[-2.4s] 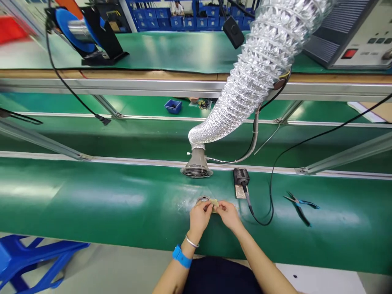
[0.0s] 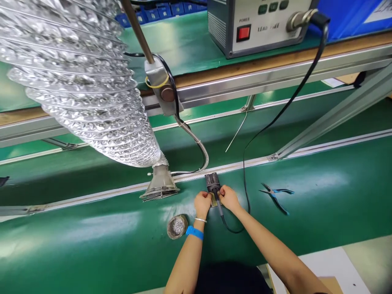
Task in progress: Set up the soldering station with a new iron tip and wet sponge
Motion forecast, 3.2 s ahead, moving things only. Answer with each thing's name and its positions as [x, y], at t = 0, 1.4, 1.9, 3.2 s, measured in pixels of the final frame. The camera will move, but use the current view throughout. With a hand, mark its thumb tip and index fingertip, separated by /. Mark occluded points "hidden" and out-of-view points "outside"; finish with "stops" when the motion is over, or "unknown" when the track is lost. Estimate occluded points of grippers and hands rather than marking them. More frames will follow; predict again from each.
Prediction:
small yellow sponge: [213, 200] [214, 200] [214, 202] [208, 206]
left hand: [209, 194]/[209, 195] [208, 195]/[210, 196] [208, 195]/[210, 195] [163, 254]/[154, 244]
right hand: [221, 195]/[221, 194] [222, 195]/[221, 194] [221, 197]/[218, 195] [193, 233]/[193, 224]

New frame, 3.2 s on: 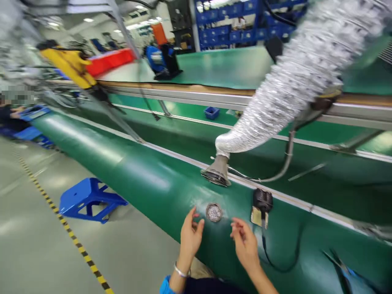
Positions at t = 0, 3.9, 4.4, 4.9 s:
left hand: [202, 221]/[196, 209] [8, 73]/[9, 72] unknown

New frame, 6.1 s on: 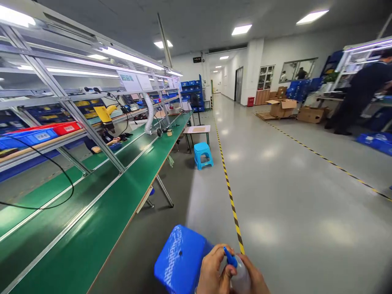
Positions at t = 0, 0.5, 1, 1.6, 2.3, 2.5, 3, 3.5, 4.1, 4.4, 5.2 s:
squeeze bottle with blue nozzle: [239, 276] [199, 158] [185, 135] [176, 129] [174, 130] stops
left hand: [235, 270]/[236, 257] [200, 157]/[196, 153] [186, 133]/[183, 134] [171, 138]/[169, 139] [167, 134]/[165, 134] [167, 129]/[166, 128] [167, 131]/[167, 130] stops
right hand: [231, 287]/[230, 259] [198, 163]/[197, 160] [186, 137]/[186, 137] [175, 129]/[176, 129] [174, 129]/[175, 130] stops

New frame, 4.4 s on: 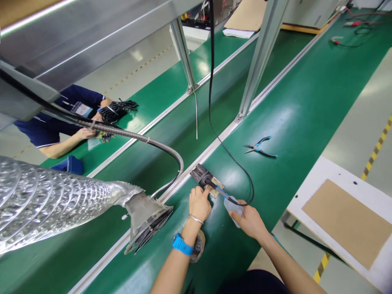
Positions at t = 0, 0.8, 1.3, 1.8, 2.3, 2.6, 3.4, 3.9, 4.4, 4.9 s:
squeeze bottle with blue nozzle: [233, 207] [229, 209] [237, 213] [237, 210] [238, 208] [237, 207] [230, 208] [236, 215] [235, 213] [211, 276]
left hand: [204, 200]/[210, 187] [203, 203]/[210, 189] [206, 209]/[215, 194] [208, 205]/[216, 193] [208, 204]/[215, 194] [208, 201]/[212, 189] [205, 203]/[210, 189] [211, 211]/[215, 194] [216, 213]/[214, 195] unknown
right hand: [232, 212]/[234, 206] [229, 214]/[231, 210] [237, 218]/[238, 210] [238, 216]/[239, 210] [238, 214]/[239, 206] [237, 213]/[238, 205] [230, 214]/[230, 205] [236, 219]/[235, 209] [235, 221]/[237, 208] unknown

